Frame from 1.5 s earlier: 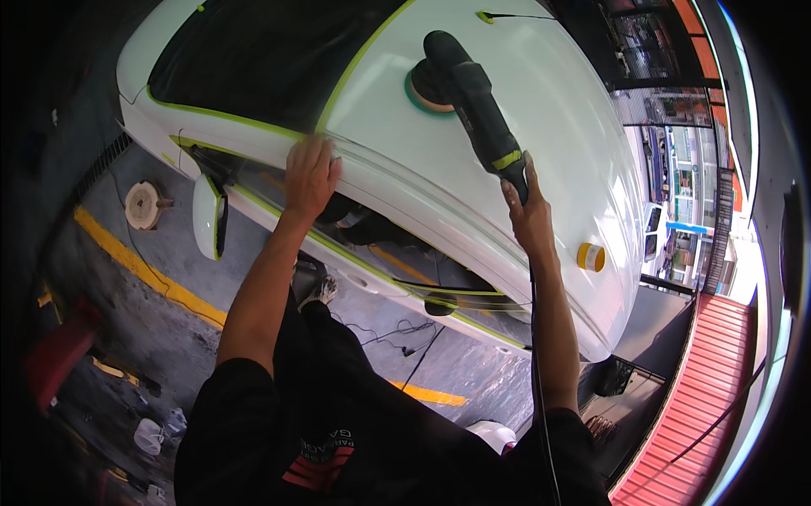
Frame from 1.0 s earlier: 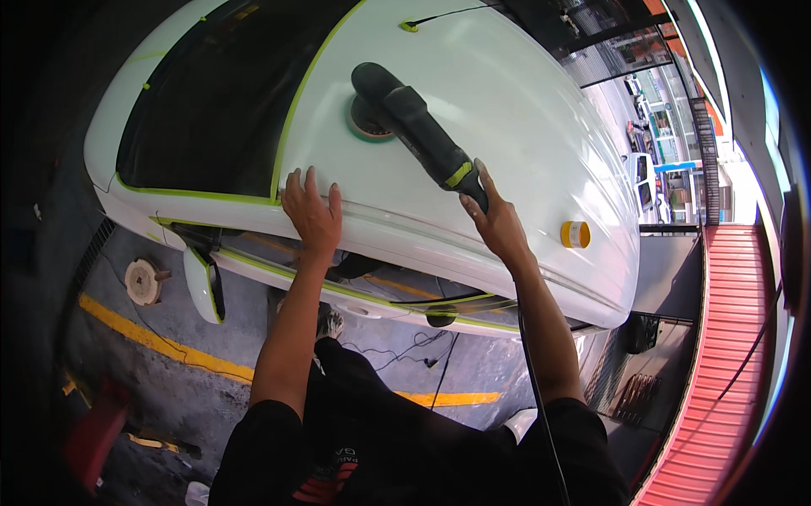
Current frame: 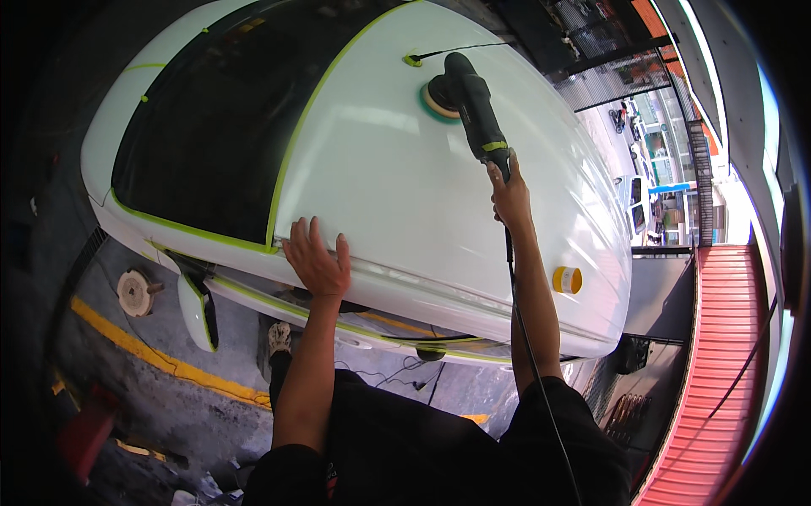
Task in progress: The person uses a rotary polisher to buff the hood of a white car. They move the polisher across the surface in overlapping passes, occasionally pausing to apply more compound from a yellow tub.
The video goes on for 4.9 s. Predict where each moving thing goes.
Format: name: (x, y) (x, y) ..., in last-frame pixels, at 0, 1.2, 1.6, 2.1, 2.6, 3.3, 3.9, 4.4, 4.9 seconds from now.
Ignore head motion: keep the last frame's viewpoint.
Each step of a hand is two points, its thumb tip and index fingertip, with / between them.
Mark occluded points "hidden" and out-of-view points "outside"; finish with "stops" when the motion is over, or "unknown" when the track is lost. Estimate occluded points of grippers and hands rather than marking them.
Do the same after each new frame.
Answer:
black rotary polisher: (475, 111) (486, 95) (481, 96) (489, 125) (468, 131) (493, 156) (371, 155) (470, 176) (488, 199)
right hand: (490, 162)/(512, 153) (491, 133)/(513, 130) (483, 139)/(507, 136) (481, 173)/(507, 172) (472, 192)/(494, 184) (478, 210)/(483, 224) (389, 229)/(411, 223) (466, 245)/(476, 249) (472, 265)/(477, 273)

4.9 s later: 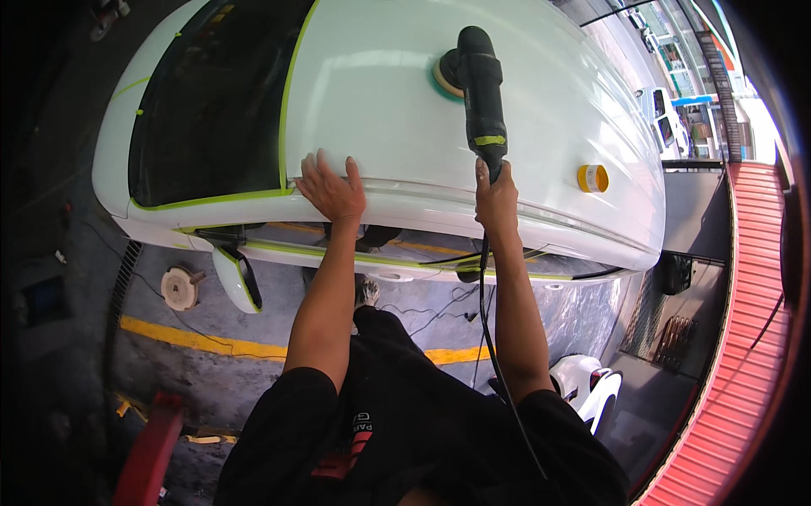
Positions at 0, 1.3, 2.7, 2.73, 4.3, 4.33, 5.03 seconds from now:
black rotary polisher: (482, 95) (309, 149) (338, 83) (341, 75) (382, 61) (381, 57) (420, 44)
left hand: (350, 160)/(319, 150) (330, 171)/(278, 124) (359, 98)/(322, 49) (362, 89)/(327, 41) (392, 79)/(370, 29) (393, 76)/(371, 27) (435, 59)/(419, 11)
right hand: (479, 161)/(489, 170) (485, 180)/(520, 167) (483, 168)/(510, 154) (482, 169)/(510, 154) unknown

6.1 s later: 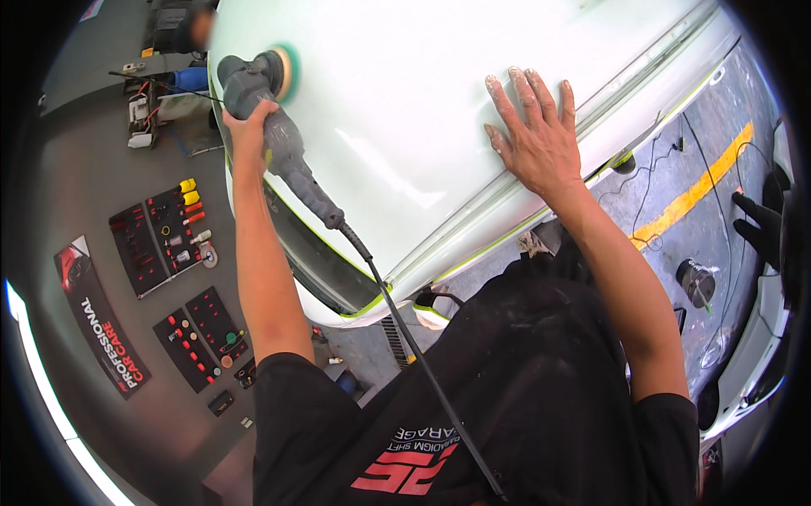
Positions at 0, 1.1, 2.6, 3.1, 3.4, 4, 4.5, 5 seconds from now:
black rotary polisher: (262, 114) (351, 250) (288, 173) (368, 284) (350, 245) (327, 192) (362, 281) (381, 267)
left hand: (275, 104)/(234, 106) (370, 251)/(307, 231) (302, 170)/(255, 166) (391, 294)/(328, 272) (373, 250)/(309, 230) (347, 193)/(284, 175) (380, 280)/(328, 277) (402, 271)/(341, 267)
right hand: (492, 126)/(487, 81) (490, 116)/(487, 74) (493, 119)/(490, 75) (493, 113)/(489, 70) (491, 114)/(487, 73) (489, 118)/(490, 74) (545, 42)/outside outside

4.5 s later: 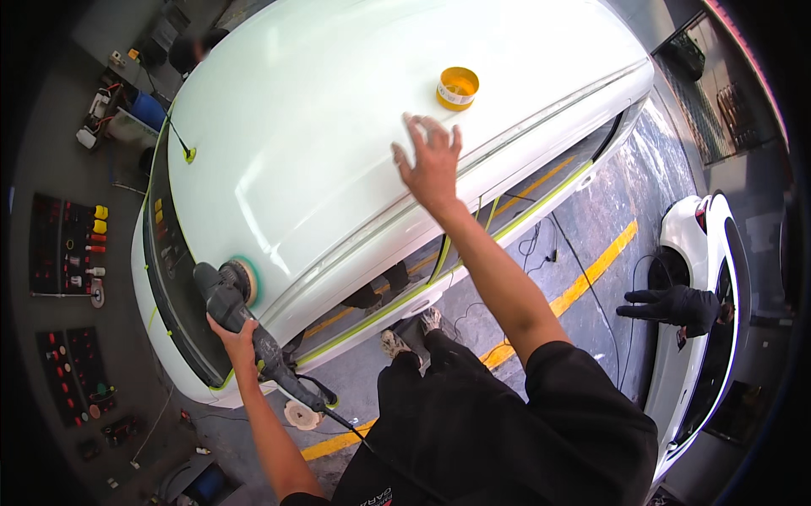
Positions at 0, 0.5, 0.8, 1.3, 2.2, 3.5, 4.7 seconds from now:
black rotary polisher: (236, 319) (253, 308) (250, 292) (279, 201) (242, 305) (285, 220) (230, 272)
left hand: (250, 320)/(209, 310) (269, 312)/(222, 301) (265, 297)/(220, 287) (298, 212)/(240, 195) (251, 303)/(212, 303) (294, 247)/(257, 191) (245, 307)/(206, 264)
right hand: (395, 150)/(406, 117) (450, 101)/(451, 90) (461, 100)/(454, 87) (446, 84)/(452, 58) (320, 254)/(297, 226) (418, 151)/(442, 116) (441, 155)/(474, 119)

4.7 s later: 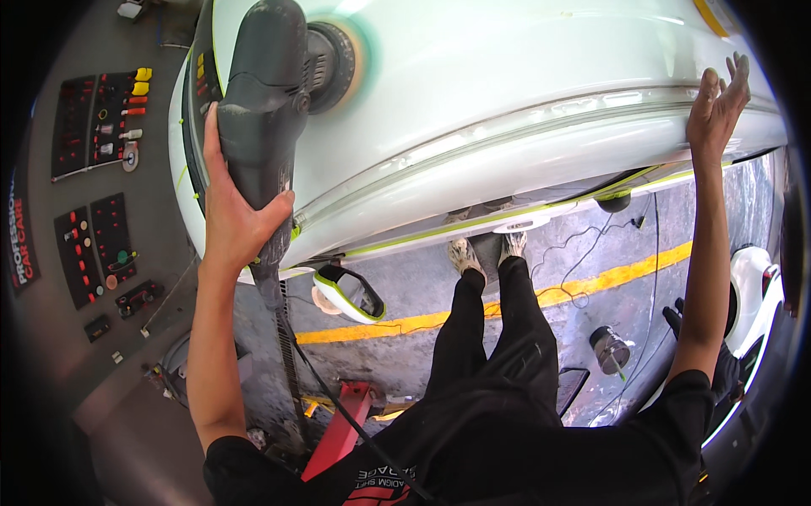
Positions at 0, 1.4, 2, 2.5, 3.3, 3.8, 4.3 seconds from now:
black rotary polisher: (264, 120) (270, 91) outside outside (330, 73) (259, 146) (238, 201)
left hand: (282, 189)/(216, 104) (279, 168)/(224, 70) (431, 43)/outside (469, 31)/outside (333, 119)/outside (277, 191)/(208, 118) (262, 238)/(200, 194)

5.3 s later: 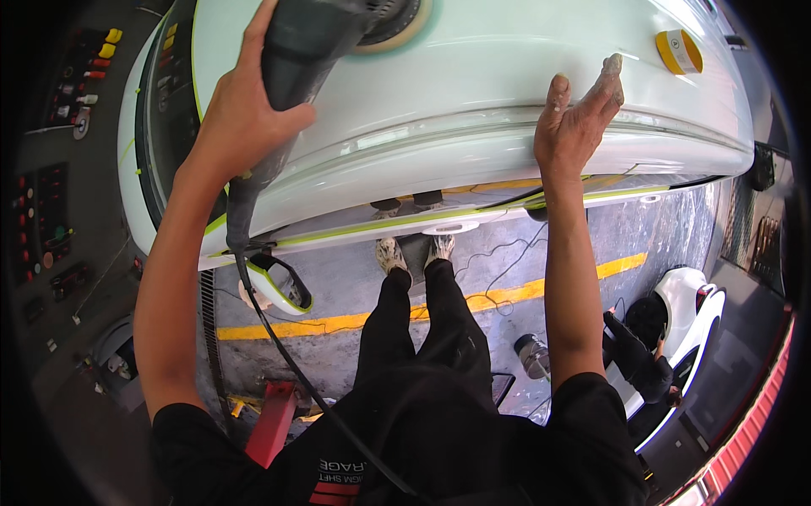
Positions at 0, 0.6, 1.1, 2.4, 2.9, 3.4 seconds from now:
black rotary polisher: (294, 66) (309, 61) (243, 97) (414, 10) outside (405, 1)
left hand: (299, 104)/outside (315, 95)/outside (248, 148)/(204, 54) (387, 64)/outside (481, 43)/outside (389, 68)/outside
right hand: (546, 72)/(612, 57) (540, 70)/(606, 54) (541, 72)/(606, 56) (597, 94)/(641, 78) (669, 81)/(698, 73) (662, 63)/(667, 50)

